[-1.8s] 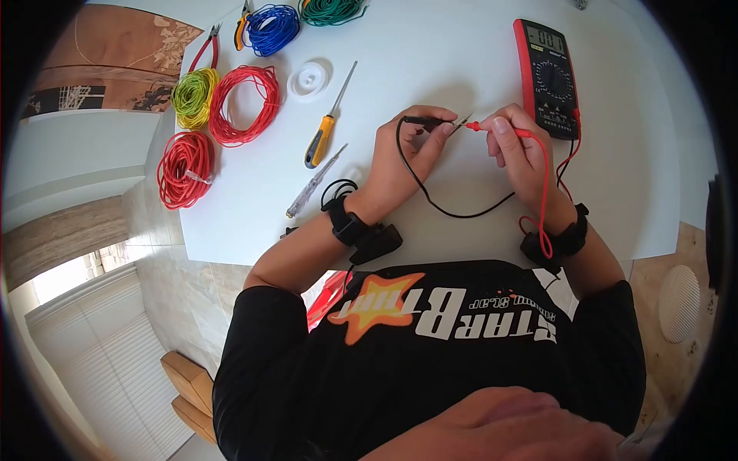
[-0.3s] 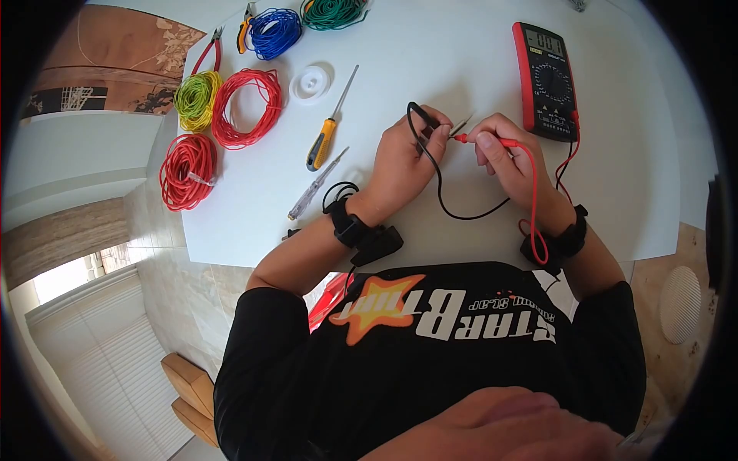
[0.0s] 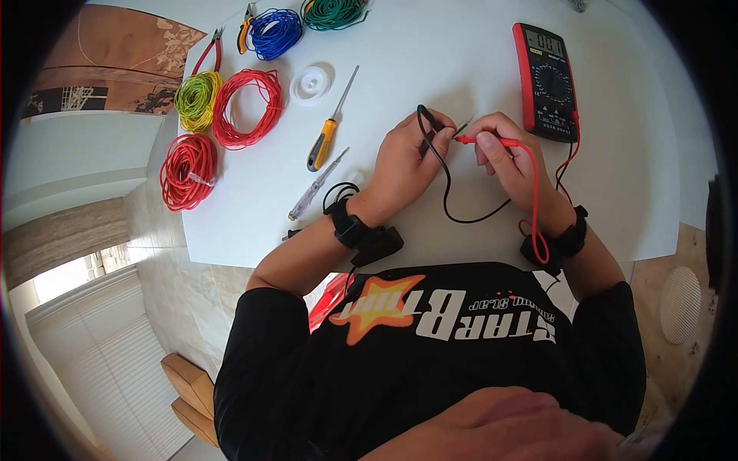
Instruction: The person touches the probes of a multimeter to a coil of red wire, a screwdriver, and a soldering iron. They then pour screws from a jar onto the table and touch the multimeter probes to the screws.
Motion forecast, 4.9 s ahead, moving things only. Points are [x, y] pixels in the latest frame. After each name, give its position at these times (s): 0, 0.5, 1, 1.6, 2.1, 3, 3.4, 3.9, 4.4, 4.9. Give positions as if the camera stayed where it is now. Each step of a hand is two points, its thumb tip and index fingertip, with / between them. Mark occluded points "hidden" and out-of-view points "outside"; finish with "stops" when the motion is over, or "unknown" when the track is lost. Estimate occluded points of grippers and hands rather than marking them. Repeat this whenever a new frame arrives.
gray soldering iron: [424, 148] [427, 147] [429, 148] [431, 152] [439, 158] [355, 156] [314, 131] [289, 136] stops
black multimeter probe: [432, 120] [445, 125] [452, 129] [462, 138] [512, 127] [512, 119] [510, 123] [509, 127] [505, 125] [503, 128]
red multimeter probe: [483, 141] [485, 143] [488, 145] [490, 148] [517, 143] [520, 128] [517, 130] [515, 134] [511, 133] [503, 135]
clear tester screwdriver: [315, 187] [315, 187] [315, 187] [315, 187] [315, 187] [315, 187] [315, 187] [315, 187] [315, 187] [365, 140]
small white spool: [310, 83] [310, 83] [310, 83] [310, 83] [310, 83] [310, 83] [310, 83] [312, 82] [340, 45] [340, 45]
left hand: [450, 133]/[449, 130] [454, 140]/[455, 134] [456, 143]/[457, 137] [455, 149]/[458, 141] [462, 161]/[472, 135] [349, 171]/[361, 115] [322, 136]/[324, 100] [301, 135]/[303, 99] [317, 151]/[304, 133] [365, 156]/[369, 151]
right hand: [482, 134]/[473, 141] [478, 139]/[463, 125] [477, 140]/[461, 129] [469, 154]/[459, 129] [503, 126]/[493, 129] [515, 106]/[504, 112] [512, 110]/[500, 116] [505, 115]/[496, 122] [504, 114]/[493, 123] [502, 118]/[484, 126]

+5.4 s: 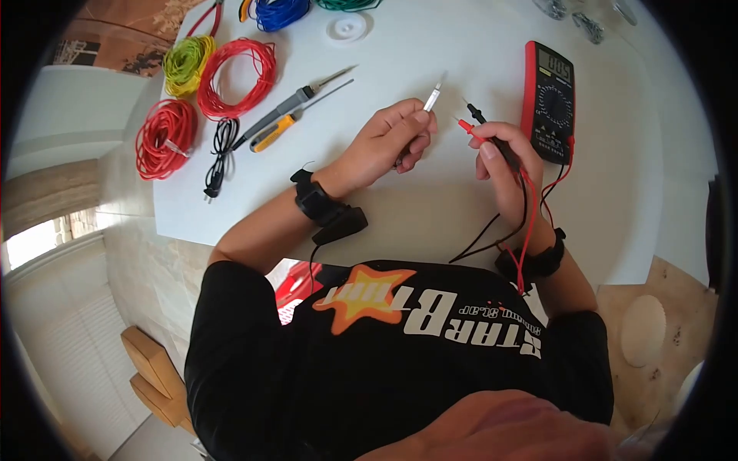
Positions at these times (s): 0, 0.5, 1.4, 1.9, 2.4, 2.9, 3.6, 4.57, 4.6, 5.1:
black multimeter probe: [492, 135] [456, 160] [477, 137] [480, 134] [479, 134] [484, 130] [486, 131] [476, 136] stops
red multimeter probe: [483, 142] [447, 163] [468, 141] [471, 138] [469, 137] [477, 135] [471, 134] stops
clear tester screwdriver: [424, 113] [414, 114] [432, 123] stops
left hand: [423, 110]/[434, 130] [429, 121]/[439, 125] [430, 129]/[443, 136] [433, 132]/[443, 137] [434, 136]/[444, 138] [434, 134]/[449, 135] [436, 137]/[449, 128] [433, 135]/[446, 120] stops
right hand: [486, 144]/[475, 134] [446, 185]/[432, 155] [471, 147]/[459, 155] [473, 142]/[459, 149] [471, 139]/[455, 146] [483, 133]/[457, 137] [472, 139]/[458, 139] [465, 147]/[452, 137] stops

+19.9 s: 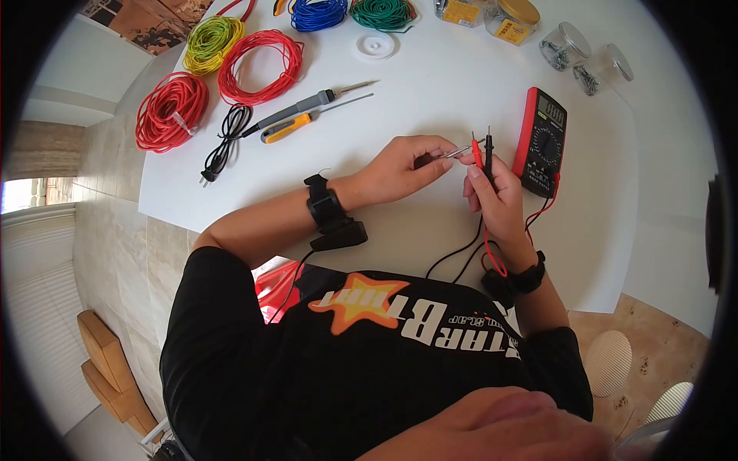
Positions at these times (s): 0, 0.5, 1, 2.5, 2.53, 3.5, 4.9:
red multimeter probe: hidden hidden hidden hidden hidden [478, 162] [493, 160]

